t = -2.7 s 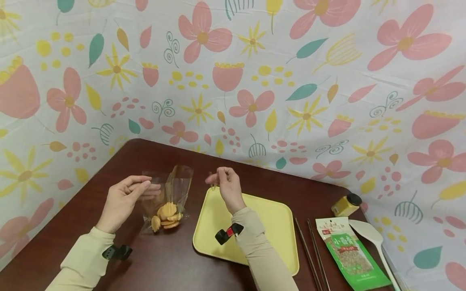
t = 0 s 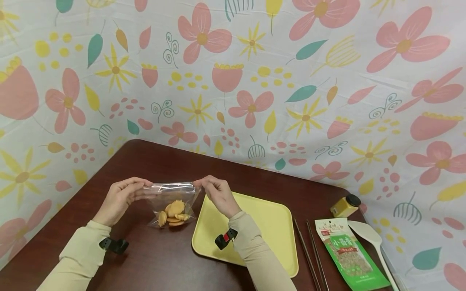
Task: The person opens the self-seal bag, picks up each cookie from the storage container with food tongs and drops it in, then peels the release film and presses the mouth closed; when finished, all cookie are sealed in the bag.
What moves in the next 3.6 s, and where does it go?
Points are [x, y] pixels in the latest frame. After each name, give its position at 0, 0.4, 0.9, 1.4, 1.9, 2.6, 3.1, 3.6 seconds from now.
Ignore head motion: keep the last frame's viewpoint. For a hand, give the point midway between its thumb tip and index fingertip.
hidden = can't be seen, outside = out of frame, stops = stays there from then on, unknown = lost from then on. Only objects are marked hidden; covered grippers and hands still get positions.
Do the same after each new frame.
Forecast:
clear self-seal bag of cookies: [173, 205] [173, 204] [175, 205] [173, 204] [174, 202] [171, 195] [173, 207] [172, 209]
left hand: [156, 185] [160, 188] [161, 185] [154, 184] [150, 182] [170, 206] [169, 213] [157, 212]
right hand: [205, 184] [203, 184] [206, 185] [202, 188] [191, 185] [203, 173] [209, 188] [238, 208]

